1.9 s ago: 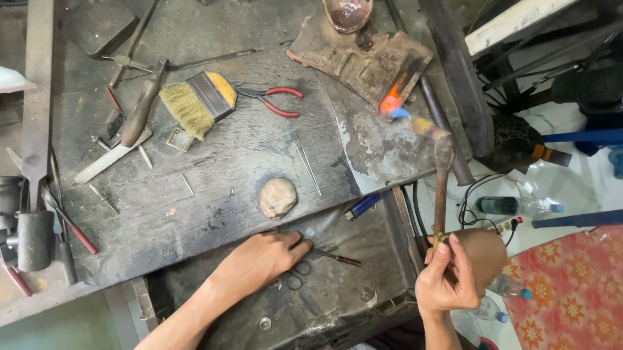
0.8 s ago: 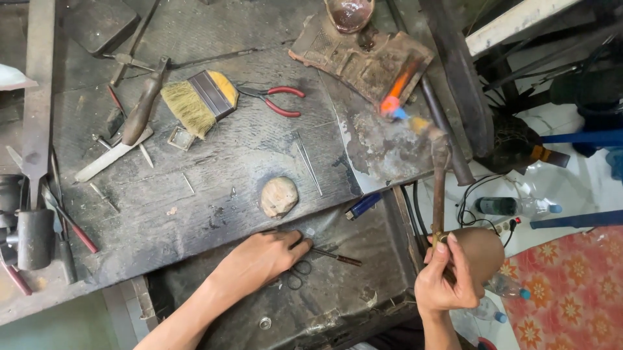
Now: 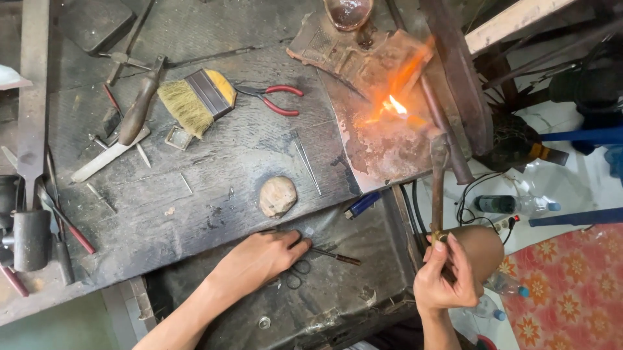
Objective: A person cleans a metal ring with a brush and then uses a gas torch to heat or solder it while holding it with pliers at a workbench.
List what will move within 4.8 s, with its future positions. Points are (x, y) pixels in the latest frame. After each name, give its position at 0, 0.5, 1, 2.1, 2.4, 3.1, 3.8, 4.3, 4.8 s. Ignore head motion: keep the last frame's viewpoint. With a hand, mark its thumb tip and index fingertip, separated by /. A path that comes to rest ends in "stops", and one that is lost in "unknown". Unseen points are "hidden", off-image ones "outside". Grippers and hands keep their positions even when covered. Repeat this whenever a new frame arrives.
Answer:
brass gas torch: (437, 199) (437, 199) (436, 199) (434, 197) (451, 190) (481, 153) (461, 13) outside (452, 6)
right hand: (442, 243)/(451, 237) (443, 242)/(450, 236) (441, 242)/(449, 236) (443, 239)/(451, 234) (458, 232)/(464, 225) (502, 178)/(502, 169) (469, 45)/(486, 13) (454, 26)/(465, 14) (331, 182)/(329, 164)

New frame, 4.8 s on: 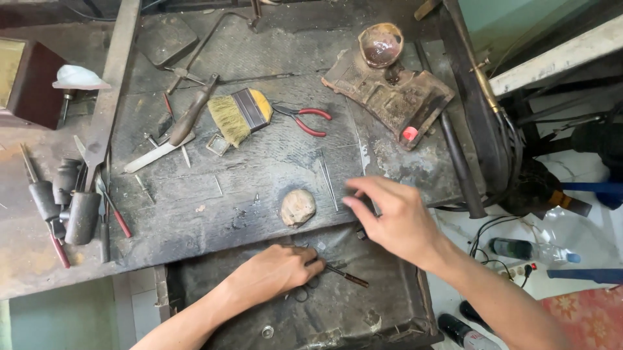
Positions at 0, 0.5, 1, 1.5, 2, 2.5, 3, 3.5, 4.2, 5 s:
tapered steel ring mandrel: (448, 129) (447, 124) (477, 105) (429, 222) (412, 232) (403, 236) (451, 156) (506, 136) (334, 185) (326, 174)
wide metal ring: (410, 133) (410, 133) (410, 133) (410, 133) (410, 133) (410, 129) (503, 52) (483, 159) (337, 170) (332, 162)
left hand: (298, 270)/(309, 266) (301, 269)/(309, 266) (300, 271)/(310, 266) (297, 271)/(310, 269) (296, 272)/(312, 268) (297, 272)/(312, 268) (299, 274)/(309, 270) (299, 274)/(309, 269) (330, 264)/(326, 281) (310, 240)/(302, 235)
right hand: (348, 198)/(348, 182) (452, 186)/(472, 177) (494, 154)/(491, 164) (432, 285)/(415, 295) (417, 287)/(398, 297) (408, 273)/(388, 284) (399, 234)/(389, 239) (409, 237)/(399, 239) (327, 304)/(343, 272) (107, 291)/(93, 284)

